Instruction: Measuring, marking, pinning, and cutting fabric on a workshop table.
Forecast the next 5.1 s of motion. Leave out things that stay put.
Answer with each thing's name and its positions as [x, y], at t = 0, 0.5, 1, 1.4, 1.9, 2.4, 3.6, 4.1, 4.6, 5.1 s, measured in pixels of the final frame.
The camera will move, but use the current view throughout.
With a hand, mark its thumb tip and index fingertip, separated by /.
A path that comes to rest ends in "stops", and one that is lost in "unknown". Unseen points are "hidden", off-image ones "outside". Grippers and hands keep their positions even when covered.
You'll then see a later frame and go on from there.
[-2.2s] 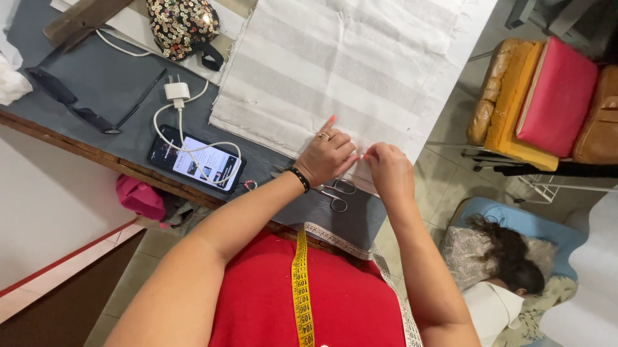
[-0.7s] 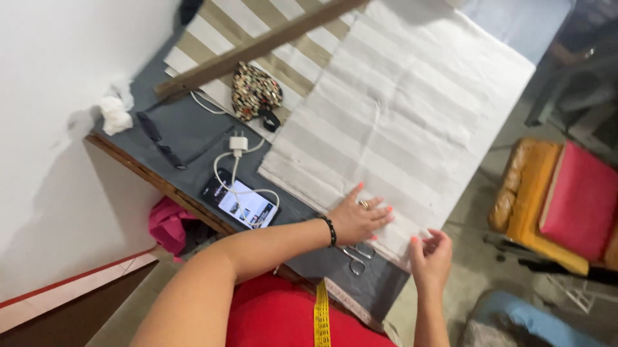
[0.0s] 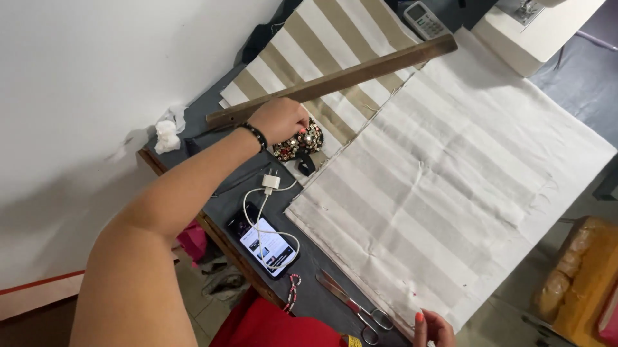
straight sewing pin: hidden hidden hidden hidden hidden hidden [314, 114] [303, 97] outside outside
left hand: [305, 122]/[304, 125] [294, 124]/[294, 121] [296, 117]/[297, 108] [309, 114]/[298, 123] [297, 110]/[296, 120] [296, 108]/[301, 114] [307, 106]/[305, 113] [297, 93]/[295, 97] outside outside
right hand: [420, 312]/[422, 312] [418, 321]/[420, 320] [412, 346]/[415, 343] outside outside outside outside outside outside outside

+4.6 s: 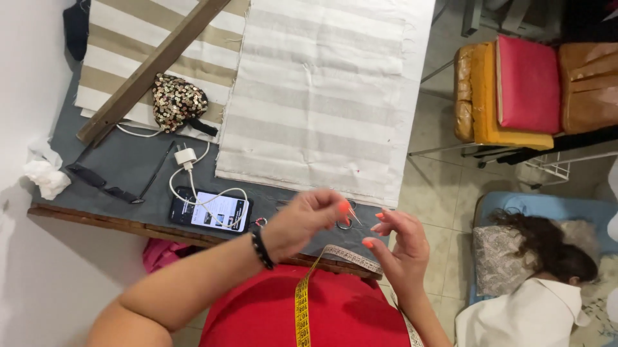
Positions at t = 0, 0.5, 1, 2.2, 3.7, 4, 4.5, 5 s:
straight sewing pin: [354, 216] [403, 246] [566, 259] [494, 57] [278, 1] stops
left hand: [343, 202]/[342, 207] [402, 248]/[406, 249] [592, 275]/[574, 252] outside [277, 21]/[264, 24] [277, 21]/[263, 25] [274, 14]/[267, 11] [269, 21]/[259, 20]
right hand: [367, 237]/[383, 216] [406, 255]/[407, 253] [567, 263]/[569, 258] [513, 45]/[507, 47] outside/[290, 0] outside/[287, 1] outside outside

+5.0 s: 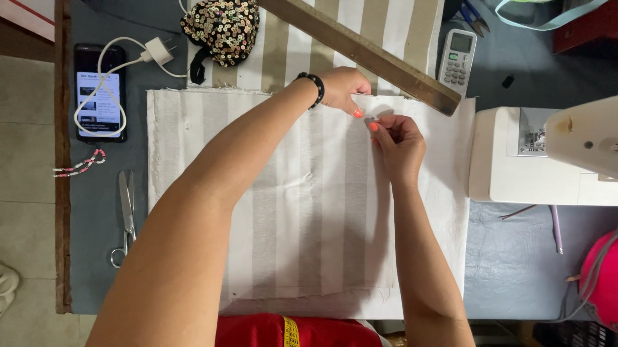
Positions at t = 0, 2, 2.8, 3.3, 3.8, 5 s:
white striped fabric: [309, 202] [300, 191] stops
left hand: [357, 115]/[359, 102] [357, 282]/[369, 280] [357, 284]/[366, 274] stops
right hand: [372, 123]/[380, 124] outside [382, 277]/[384, 269] [383, 271]/[386, 270] [384, 274]/[387, 271] [379, 272]/[382, 269]

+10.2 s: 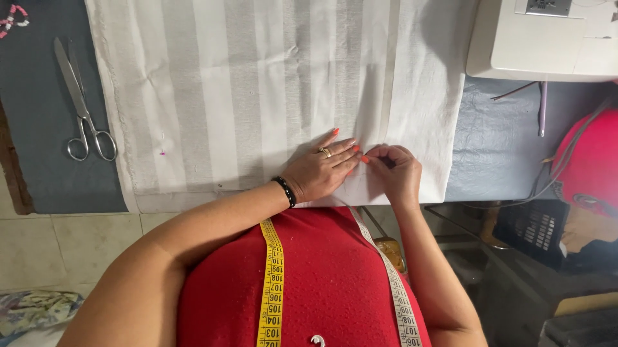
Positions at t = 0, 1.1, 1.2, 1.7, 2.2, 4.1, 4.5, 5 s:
left hand: [352, 167]/[362, 154] [361, 183]/[371, 153] [361, 181]/[367, 154] [363, 183]/[374, 158] [360, 191]/[371, 154] [231, 185]/[224, 146] [231, 197]/[237, 176] [250, 196]/[249, 172]
right hand: [364, 156]/[372, 153] [402, 148]/[417, 142] [423, 154]/[455, 147] [448, 167]/[452, 165] [398, 143]/[398, 123] outside [276, 175]/[271, 170] [278, 172]/[273, 172]

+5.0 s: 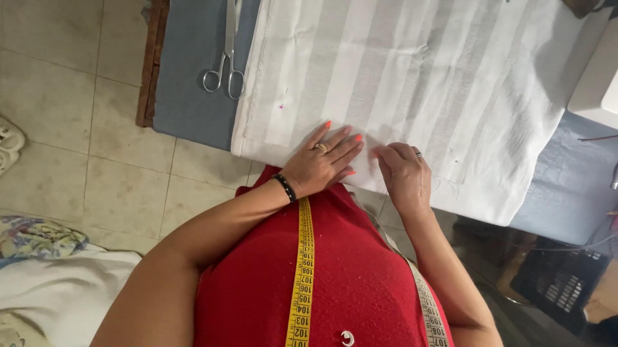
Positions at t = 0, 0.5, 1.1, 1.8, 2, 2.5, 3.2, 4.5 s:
left hand: [357, 168]/[364, 145] [357, 167]/[364, 145] [354, 164]/[361, 143] [353, 165]/[362, 142] [353, 163]/[362, 141] [355, 162]/[359, 143] [354, 158]/[354, 145] [364, 183]/[376, 149]
right hand: [383, 154]/[378, 152] [382, 152]/[378, 152] [378, 150]/[377, 149] [383, 148]/[383, 149] [382, 148]/[381, 149] [374, 151]/[376, 150] [370, 148]/[374, 147] [470, 155]/[490, 160]

